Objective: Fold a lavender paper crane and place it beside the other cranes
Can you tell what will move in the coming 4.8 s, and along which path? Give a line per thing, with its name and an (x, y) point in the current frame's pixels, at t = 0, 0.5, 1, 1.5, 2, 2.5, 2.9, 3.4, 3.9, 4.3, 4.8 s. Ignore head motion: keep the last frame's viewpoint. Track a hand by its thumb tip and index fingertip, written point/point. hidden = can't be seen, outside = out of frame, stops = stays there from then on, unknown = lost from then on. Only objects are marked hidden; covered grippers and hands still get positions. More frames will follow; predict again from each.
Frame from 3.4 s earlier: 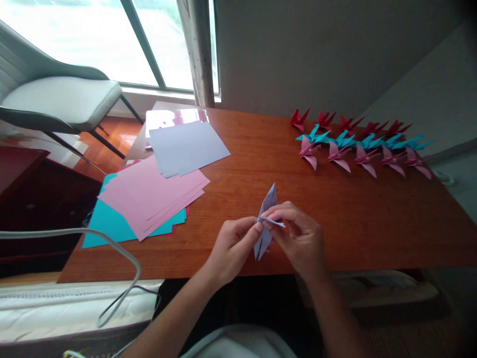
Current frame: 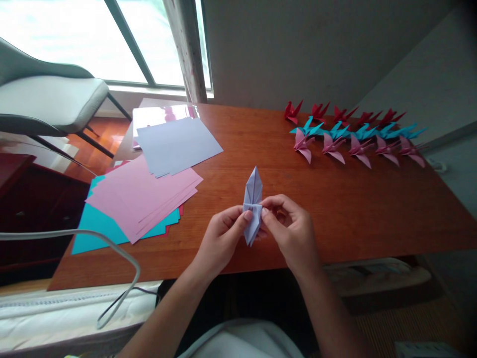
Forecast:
partly folded lavender paper crane: (253, 205) (251, 203) (257, 203) (257, 212) (256, 211) (247, 206) (247, 207) (250, 208) (253, 210) (253, 215) (259, 209)
left hand: (258, 213)/(263, 223) (258, 212)/(262, 218) (262, 216)/(265, 222) (260, 214)/(258, 223) (259, 214)/(256, 219) (258, 213)/(252, 214) (255, 214)/(253, 218) (259, 216)/(256, 220) (259, 215)/(259, 221) (258, 217)/(256, 227) (260, 216)/(259, 223)
right hand: (262, 211)/(260, 210) (255, 209)/(252, 209) (261, 211)/(258, 212) (262, 213)/(259, 218) (262, 213)/(262, 218) (257, 225)/(256, 234) (258, 228)/(258, 235) (263, 212)/(262, 217) (259, 211)/(258, 215) (257, 215)/(258, 222) (262, 210)/(265, 220)

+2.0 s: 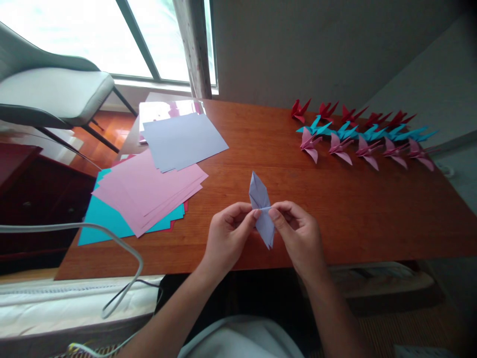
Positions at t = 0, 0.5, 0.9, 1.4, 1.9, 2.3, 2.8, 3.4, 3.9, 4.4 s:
partly folded lavender paper crane: (262, 209) (252, 204) (253, 205) (256, 206) (259, 208) (258, 213) (265, 207) (263, 221) (267, 209) (265, 211)
left hand: (265, 212)/(262, 217) (264, 211)/(258, 212) (261, 213)/(259, 216) (265, 215)/(262, 219) (265, 213)/(264, 219) (264, 215)/(261, 226) (266, 214)/(264, 222) (259, 217)/(260, 234) (269, 219)/(272, 220) (268, 220)/(274, 216)
right hand: (268, 212)/(268, 216) (262, 223)/(261, 232) (263, 226)/(262, 233) (269, 210)/(267, 215) (265, 209)/(263, 214) (263, 213)/(264, 221) (268, 209)/(270, 219) (262, 222)/(255, 221) (270, 211)/(270, 217) (264, 217)/(257, 210)

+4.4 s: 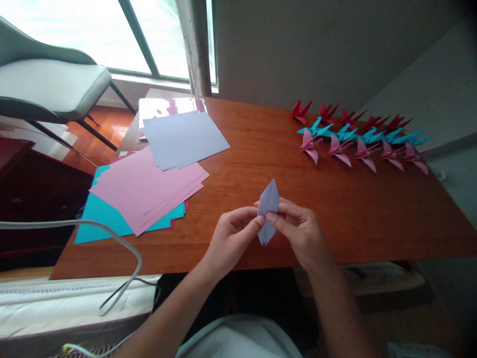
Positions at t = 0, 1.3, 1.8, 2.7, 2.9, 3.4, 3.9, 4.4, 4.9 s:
partly folded lavender paper crane: (268, 211) (264, 227) (263, 228) (266, 217) (262, 215) (265, 212) stops
left hand: (271, 219)/(276, 216) (264, 219)/(269, 220) (259, 211)/(268, 214) (269, 220)/(272, 211) (268, 217)/(269, 209) (264, 213)/(269, 208) (264, 212)/(269, 208) (264, 213)/(268, 210) (263, 218)/(267, 212)
right hand: (266, 216)/(259, 210) (269, 221)/(256, 214) (268, 221)/(250, 213) (270, 213)/(268, 209) (270, 214)/(268, 210) (272, 212)/(274, 210) (269, 214)/(276, 207) (267, 214)/(270, 210) (269, 216)/(276, 218)

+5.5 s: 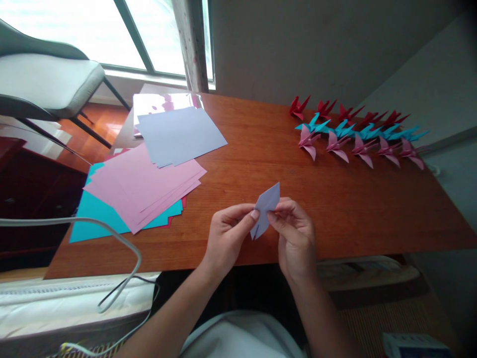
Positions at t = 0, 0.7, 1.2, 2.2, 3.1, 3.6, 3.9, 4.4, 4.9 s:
partly folded lavender paper crane: (265, 209) (268, 201) (265, 206) (268, 214) (257, 220) (262, 220) (266, 221) (264, 210) (266, 211)
left hand: (262, 214)/(266, 211) (273, 216)/(272, 213) (268, 212)/(266, 214) (269, 210)/(274, 208) (255, 206)/(264, 203) (260, 208)/(266, 204) (259, 207)/(268, 205) (265, 210)/(267, 214) (267, 212)/(269, 216)
right hand: (268, 213)/(274, 216) (262, 212)/(269, 209) (269, 199)/(266, 193) (274, 209)/(272, 206) (266, 225)/(253, 227) (270, 208)/(264, 203) (271, 210)/(267, 205) (267, 211)/(263, 208) (272, 198)/(266, 196)

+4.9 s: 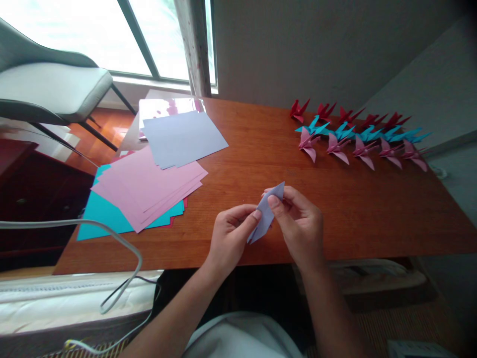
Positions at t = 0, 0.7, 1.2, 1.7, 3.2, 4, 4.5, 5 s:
partly folded lavender paper crane: (265, 212) (257, 220) (256, 217) (259, 219) (261, 223) (262, 223) (272, 214) (274, 223)
left hand: (266, 213)/(268, 216) (260, 208)/(264, 205) (253, 206)/(261, 201) (258, 206)/(264, 204) (265, 208)/(262, 214) (265, 215)/(261, 219) (272, 219)/(272, 223) (274, 221)/(275, 228)
right hand: (270, 199)/(265, 197) (261, 226)/(250, 220) (259, 225)/(248, 219) (281, 213)/(277, 196) (268, 212)/(266, 215) (267, 215)/(265, 218) (283, 207)/(282, 215) (274, 207)/(276, 218)

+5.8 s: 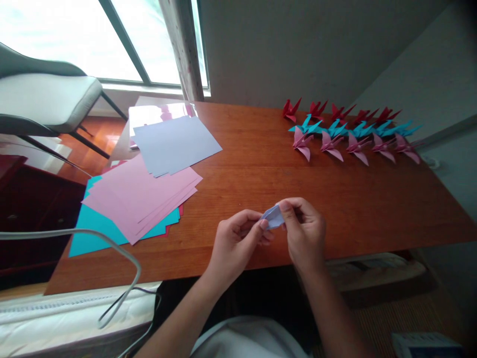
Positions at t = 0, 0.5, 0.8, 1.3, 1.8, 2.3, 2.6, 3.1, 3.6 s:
partly folded lavender paper crane: (273, 217) (266, 215) (257, 209) (253, 207) (250, 205) (251, 209) (255, 210) (269, 208) (266, 208)
left hand: (270, 222)/(269, 227) (244, 210)/(254, 210) (268, 221)/(269, 221) (264, 217)/(265, 217) (261, 216)/(262, 216) (262, 219)/(263, 213) (266, 221)/(266, 211) (268, 224)/(266, 223) (264, 222)/(258, 214)
right hand: (279, 204)/(277, 213) (281, 208)/(280, 218) (273, 212)/(269, 214) (275, 218)/(269, 209) (267, 223)/(258, 218) (265, 223)/(260, 220) (269, 221)/(262, 215) (274, 220)/(269, 221) (269, 221)/(264, 220)

